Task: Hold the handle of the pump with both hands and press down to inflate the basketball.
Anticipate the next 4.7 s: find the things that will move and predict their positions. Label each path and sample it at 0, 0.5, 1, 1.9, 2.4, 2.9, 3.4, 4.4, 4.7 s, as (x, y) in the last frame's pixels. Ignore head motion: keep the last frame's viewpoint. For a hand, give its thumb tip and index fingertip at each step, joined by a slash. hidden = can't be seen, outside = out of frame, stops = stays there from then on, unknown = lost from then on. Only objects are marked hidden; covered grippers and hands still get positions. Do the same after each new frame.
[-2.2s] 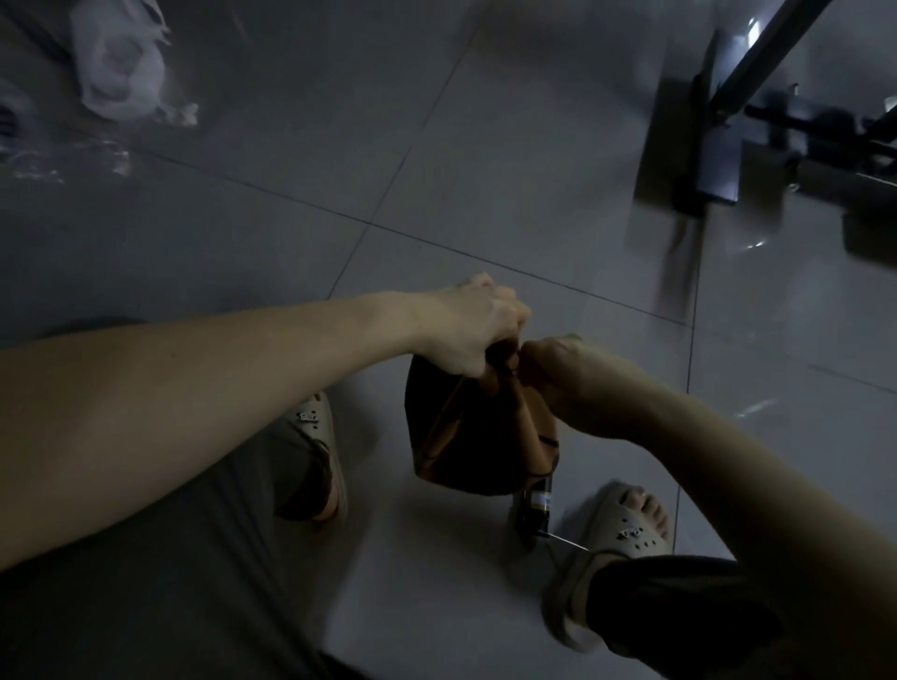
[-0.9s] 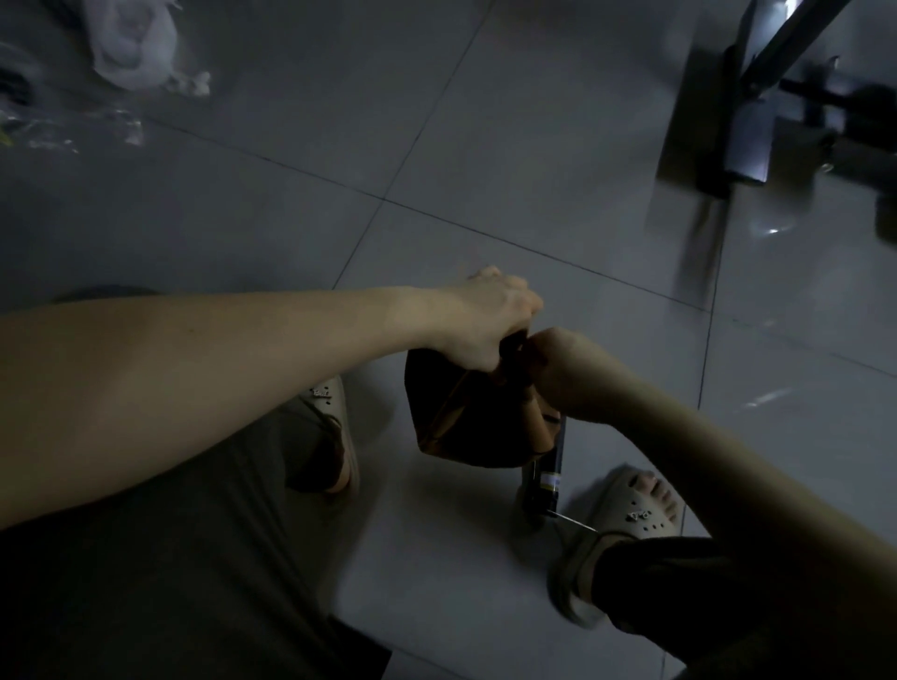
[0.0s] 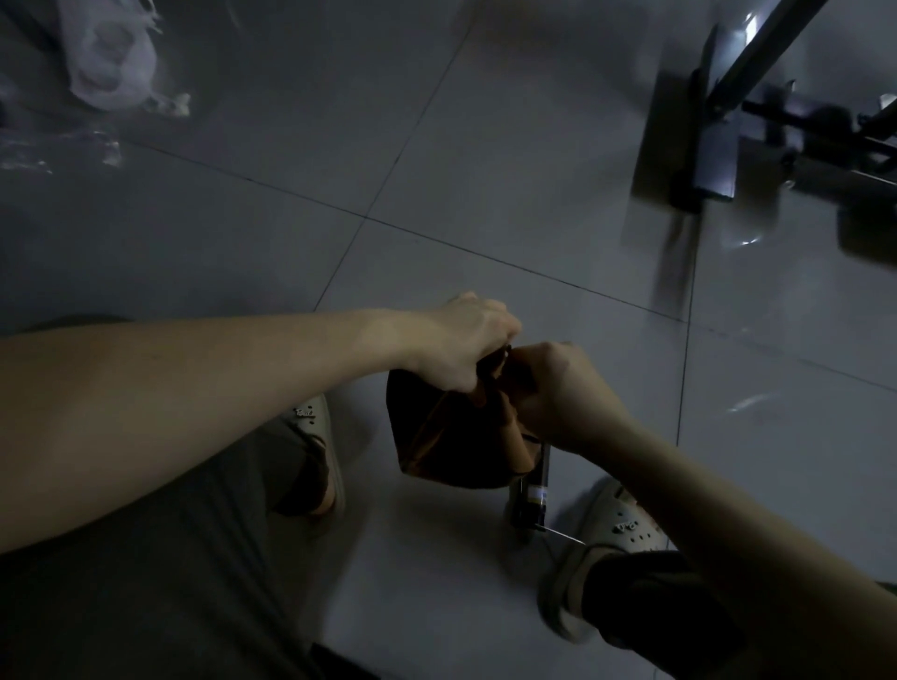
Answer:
deflated orange basketball: (458, 423) (448, 424) (418, 397) (427, 398) stops
black hand pump with hose: (535, 480) (535, 480) (530, 423) (521, 410) (517, 410) (520, 413) stops
left hand: (488, 383)/(493, 354) (461, 388)/(453, 366) (451, 369)/(435, 354) (469, 368)/(459, 356) (476, 373)/(470, 360) (477, 374)/(471, 362) (478, 376)/(505, 342) (478, 375)/(498, 344) (476, 373)/(496, 342)
right hand: (500, 380)/(513, 397) (558, 307)/(560, 331) (506, 380)/(504, 373) (500, 360)/(495, 361) (503, 358)/(504, 379) (500, 361)/(501, 380) (499, 365)/(501, 383) (510, 348)/(495, 380) (512, 353)/(495, 375)

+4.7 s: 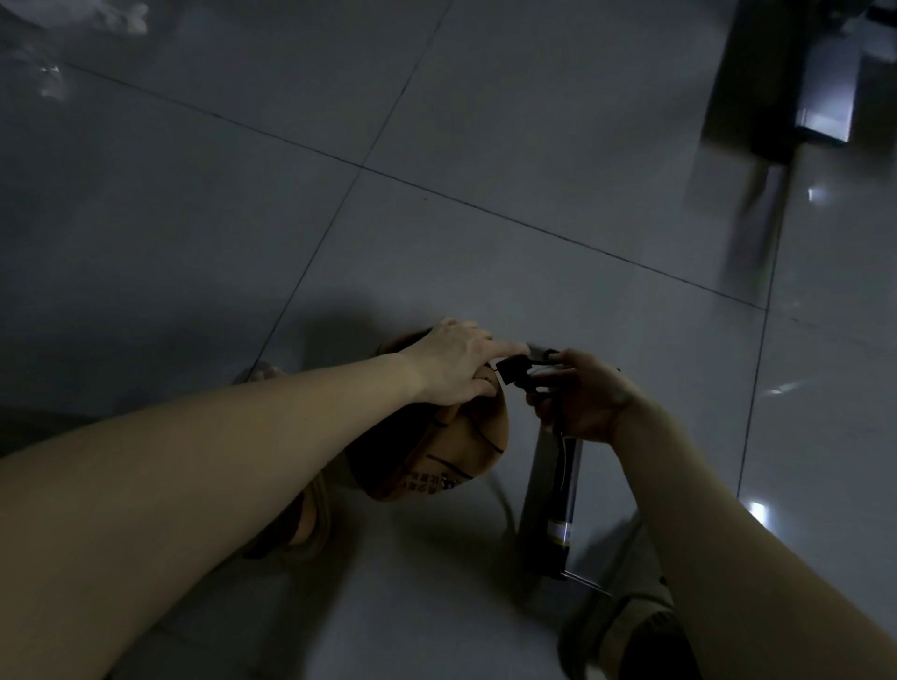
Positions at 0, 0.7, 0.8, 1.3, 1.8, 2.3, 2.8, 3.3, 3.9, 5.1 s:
deflated orange basketball: (429, 429) (427, 430) (428, 430) (425, 423) (418, 405) (414, 411) (360, 501) (360, 501) (360, 501) (408, 409)
black hand pump with hose: (562, 468) (554, 464) (555, 465) (548, 452) (543, 445) (576, 414) (558, 487) (546, 524) (531, 466) (529, 433)
left hand: (495, 384)/(522, 342) (493, 385)/(519, 340) (493, 385)/(520, 339) (478, 358)/(498, 315) (456, 333)/(474, 298) (437, 340)/(453, 304) (569, 477)/(565, 464) (536, 504)/(546, 493) (493, 412)/(517, 397) (435, 355)/(435, 313)
right hand: (544, 359)/(519, 386) (539, 367)/(523, 376) (537, 374)/(520, 376) (552, 373)/(543, 393) (541, 417)/(565, 418) (572, 387)/(586, 397) (535, 476)/(553, 457) (580, 590)/(604, 486) (542, 489)/(549, 428) (546, 426)/(556, 416)

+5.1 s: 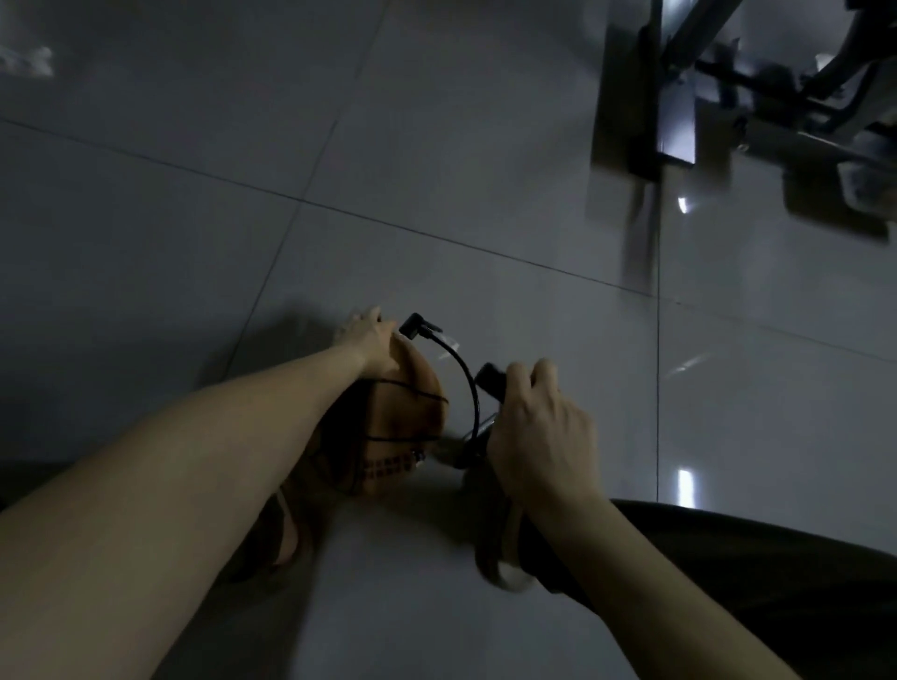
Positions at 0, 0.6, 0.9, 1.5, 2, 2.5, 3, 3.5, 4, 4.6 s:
deflated orange basketball: (383, 412) (373, 481) (367, 498) (359, 475) (361, 473) (365, 471) stops
black hand pump with hose: (491, 414) (491, 467) (527, 492) (533, 514) stops
left hand: (397, 365)/(392, 328) (429, 412)/(395, 395) (430, 415)/(401, 412) (419, 383)/(397, 384) (418, 394)/(411, 388) (427, 398)/(422, 378) (431, 387)/(422, 372) (408, 412)/(403, 366) (402, 398)/(400, 384) (403, 398)/(402, 384)
right hand: (504, 402)/(511, 393) (492, 410)/(514, 401) (453, 400)/(458, 387) (446, 399)/(451, 397) (423, 379)/(434, 394) (415, 366)/(433, 400) (422, 358)/(437, 386) (438, 377)/(437, 387) (451, 379)/(443, 390) (448, 379)/(441, 396)

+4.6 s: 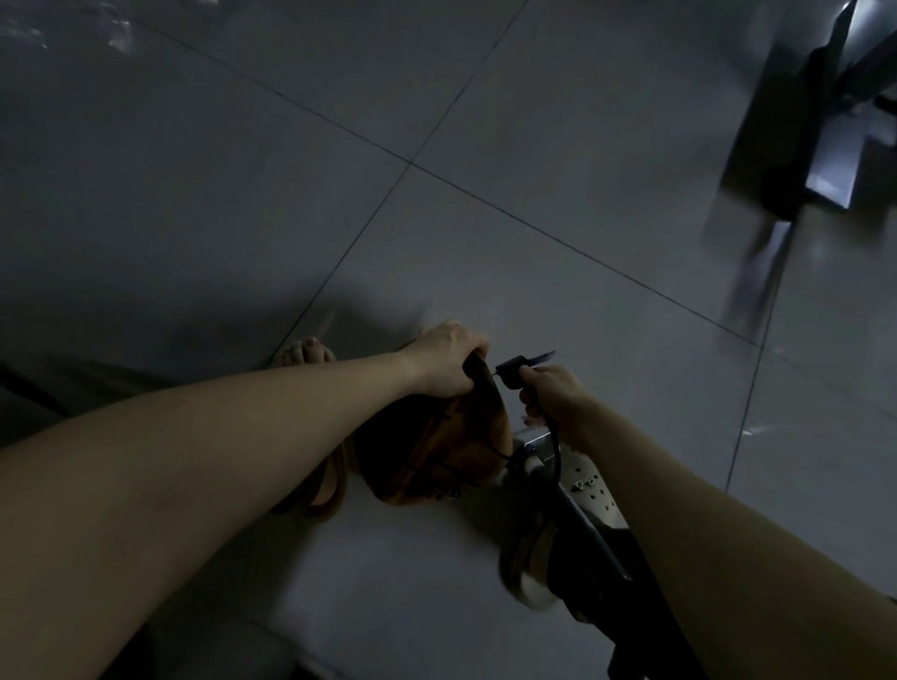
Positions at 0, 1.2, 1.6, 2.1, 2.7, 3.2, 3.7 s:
left hand: (475, 378)/(478, 364) (473, 383)/(518, 350) (476, 385)/(521, 351) (490, 395)/(516, 357) (490, 389)/(516, 353) (487, 388)/(512, 350) (486, 388)/(512, 344)
right hand: (523, 372)/(511, 387) (556, 331)/(519, 383) (546, 349)/(515, 399) (539, 349)/(517, 390) (538, 348)/(521, 385) (532, 362)/(520, 380) (532, 368)/(514, 374)

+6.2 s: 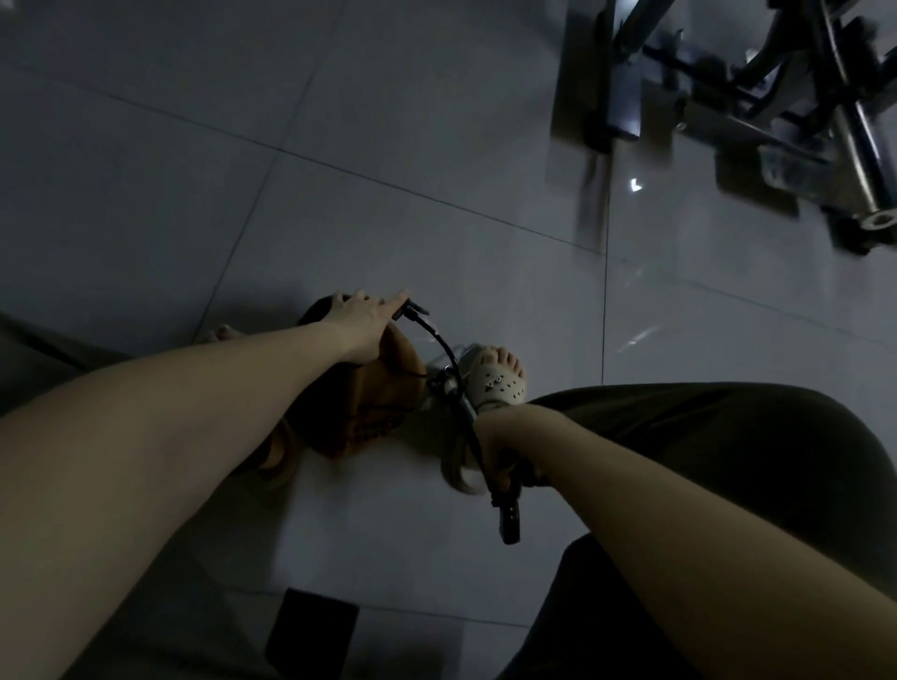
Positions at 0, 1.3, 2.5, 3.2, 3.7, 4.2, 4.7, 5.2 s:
deflated orange basketball: (357, 386) (357, 394) (376, 367) (376, 367) (376, 367) (382, 365) (376, 383) (379, 385)
black hand pump with hose: (474, 435) (498, 408) (465, 404) (515, 368) (507, 389) (511, 380) (521, 385) (506, 391)
left hand: (363, 340)/(404, 286) (364, 344)/(407, 304) (486, 398)/(485, 417) unknown
right hand: (499, 472)/(492, 449) (511, 353)/(526, 362) (507, 351)/(522, 370) (519, 289)/(546, 300) (514, 366)/(533, 366) (516, 357)/(534, 361) (490, 321)/(511, 327) (449, 355)/(435, 341)

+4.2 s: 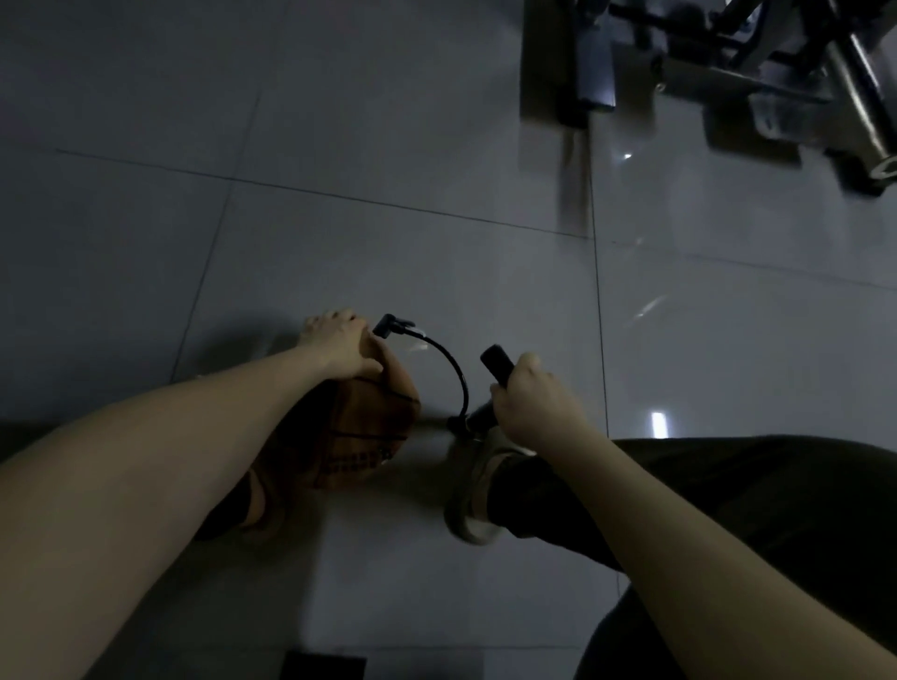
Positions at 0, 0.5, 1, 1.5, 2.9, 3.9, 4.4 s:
deflated orange basketball: (350, 409) (343, 435) (341, 441) (345, 441) (339, 447) (310, 440) (317, 426)
black hand pump with hose: (491, 411) (502, 415) (492, 415) (495, 416) (493, 414) (461, 421) (476, 411)
left hand: (387, 365)/(365, 329) (388, 364)/(372, 358) (409, 386)/(392, 379) (408, 396)/(402, 375) (400, 392)/(399, 388) (363, 379)/(337, 378) (355, 371)/(335, 374)
right hand: (494, 383)/(514, 385) (459, 349)/(485, 351) (427, 383)/(411, 369) (439, 397)/(415, 378) (435, 376)/(424, 374) (362, 349)/(374, 339) (383, 331)/(394, 317)

